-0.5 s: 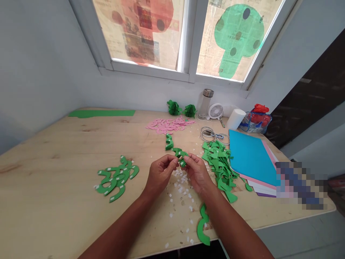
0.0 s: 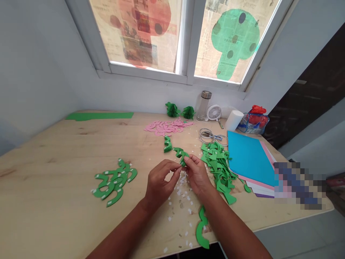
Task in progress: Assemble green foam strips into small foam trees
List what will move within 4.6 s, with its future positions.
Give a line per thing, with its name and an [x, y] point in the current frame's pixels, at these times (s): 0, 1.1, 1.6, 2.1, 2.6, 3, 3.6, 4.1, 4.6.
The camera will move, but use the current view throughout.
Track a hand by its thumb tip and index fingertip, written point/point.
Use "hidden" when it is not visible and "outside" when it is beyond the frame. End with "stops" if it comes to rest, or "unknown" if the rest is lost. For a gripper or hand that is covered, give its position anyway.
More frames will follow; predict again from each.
wavy green foam strip: [183, 156] [179, 151] [178, 151] [178, 152] [178, 153] [179, 152] [183, 149] [180, 150] [179, 150]
left hand: [179, 169]/[182, 171] [178, 164]/[176, 166] [177, 164]/[177, 163] [177, 165]/[178, 165] [176, 166]/[178, 166] [176, 165]/[178, 164] [176, 166]/[176, 163] [177, 162]/[177, 164] [178, 163]/[176, 166]
right hand: [184, 159]/[185, 160] [179, 161]/[177, 161] [178, 162]/[176, 161] [179, 162]/[175, 162] [178, 162]/[176, 161] [180, 162]/[177, 162] [184, 160]/[183, 160] [181, 161]/[179, 160] [180, 162]/[178, 161]

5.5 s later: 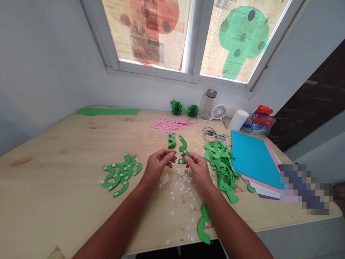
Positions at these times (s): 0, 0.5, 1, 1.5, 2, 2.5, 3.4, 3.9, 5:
wavy green foam strip: [184, 150] [178, 155] [177, 155] [178, 157] [173, 161] [172, 163] [172, 162] [177, 159] [184, 163]
left hand: [177, 154]/[177, 155] [177, 155]/[175, 158] [178, 157]/[175, 159] [178, 157]/[176, 159] [175, 154]/[171, 159] [169, 150]/[169, 154] [169, 149]/[170, 148] [178, 159]/[173, 153] [185, 165]/[182, 158]
right hand: [183, 156]/[180, 156] [179, 160]/[174, 161] [178, 162]/[175, 164] [179, 163]/[177, 167] [176, 169]/[174, 171] [176, 169]/[174, 172] [177, 168]/[174, 171] [181, 161]/[179, 162] [186, 160]/[187, 161]

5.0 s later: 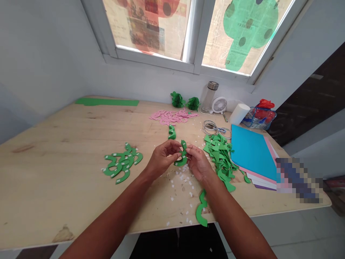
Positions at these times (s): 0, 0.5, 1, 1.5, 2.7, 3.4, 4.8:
wavy green foam strip: [183, 153] [184, 153] [184, 152] [192, 147] [201, 142] [195, 145] [188, 140]
wavy green foam strip: [202, 207] [202, 207] [202, 207] [202, 207] [203, 209] [180, 153] [186, 148]
left hand: [184, 155]/[181, 149] [185, 155]/[181, 152] [185, 156]/[182, 149] [185, 153]/[183, 149] [203, 226]/[207, 234] [177, 144]/[174, 147] [184, 148]/[183, 149]
right hand: [185, 151]/[187, 152] [187, 148]/[186, 151] [186, 147]/[186, 150] [194, 143]/[194, 146] [206, 139]/[205, 143] [199, 141]/[199, 145] [192, 142]/[190, 145]

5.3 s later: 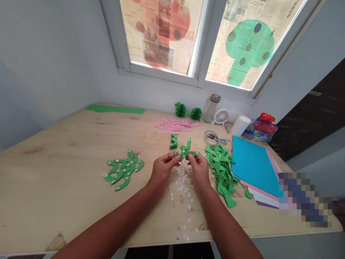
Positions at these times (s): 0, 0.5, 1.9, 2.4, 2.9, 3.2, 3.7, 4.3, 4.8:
wavy green foam strip: [186, 147] [191, 150] [181, 160] stops
wavy green foam strip: [185, 154] [188, 158] [181, 161] stops
left hand: [181, 157]/[182, 157] [186, 163]/[186, 166] [180, 160]/[180, 164] [181, 162]/[182, 164] [182, 164]/[182, 165] [181, 165]/[183, 165] [180, 165]/[182, 166] [178, 164]/[180, 166] [181, 162]/[181, 165]
right hand: [189, 154]/[187, 155] [192, 154]/[192, 158] [184, 161]/[183, 164] [185, 161]/[189, 168] [184, 162]/[189, 168] [184, 162]/[189, 168] [183, 162]/[188, 168] [183, 162]/[186, 168] [183, 159]/[181, 158]

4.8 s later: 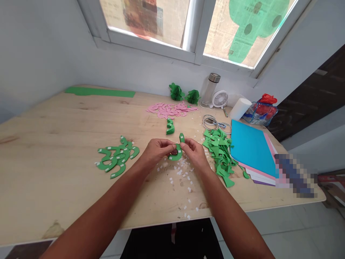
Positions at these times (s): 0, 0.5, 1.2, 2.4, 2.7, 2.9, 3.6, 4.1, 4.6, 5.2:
wavy green foam strip: [179, 147] [180, 149] [181, 148] [187, 143] [187, 143] [187, 143] [187, 142] [187, 143] [186, 143] [178, 150]
wavy green foam strip: [179, 148] [180, 150] [181, 149] [187, 144] [187, 143] [187, 143] [187, 143] [187, 144] [186, 143] [178, 151]
left hand: [179, 147]/[179, 150] [179, 148]/[179, 151] [180, 148]/[180, 151] [180, 155]/[184, 148] [181, 155]/[184, 148] [180, 154]/[184, 149] [181, 154]/[184, 149] [181, 154]/[183, 150] [181, 155]/[184, 151] [177, 142]/[180, 137]
right hand: [181, 144]/[179, 143] [181, 144]/[182, 147] [182, 144]/[182, 147] [191, 138]/[191, 142] [191, 138]/[191, 142] [191, 138]/[191, 142] [191, 138]/[190, 141] [191, 138]/[190, 142] [190, 138]/[189, 142] [180, 144]/[181, 149]

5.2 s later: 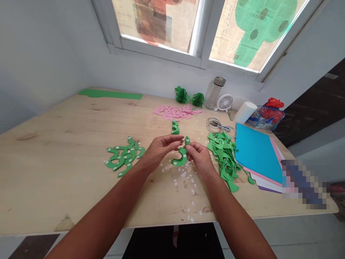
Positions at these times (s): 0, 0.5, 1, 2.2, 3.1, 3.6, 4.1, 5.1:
wavy green foam strip: [183, 152] [179, 162] [178, 164] [187, 151] [187, 149] stops
wavy green foam strip: [183, 153] [179, 163] [178, 165] [187, 152] [187, 150] stops
left hand: [183, 143]/[185, 139] [181, 153]/[184, 148] [181, 155]/[183, 152] [189, 148]/[186, 147] [188, 149]/[186, 146] [188, 148]/[187, 146] stops
right hand: [186, 146]/[186, 151] [181, 155]/[180, 159] [180, 158]/[179, 160] [187, 146]/[186, 150] [189, 144]/[188, 149] [189, 144]/[188, 148] [188, 144]/[188, 148] [193, 142]/[191, 144]

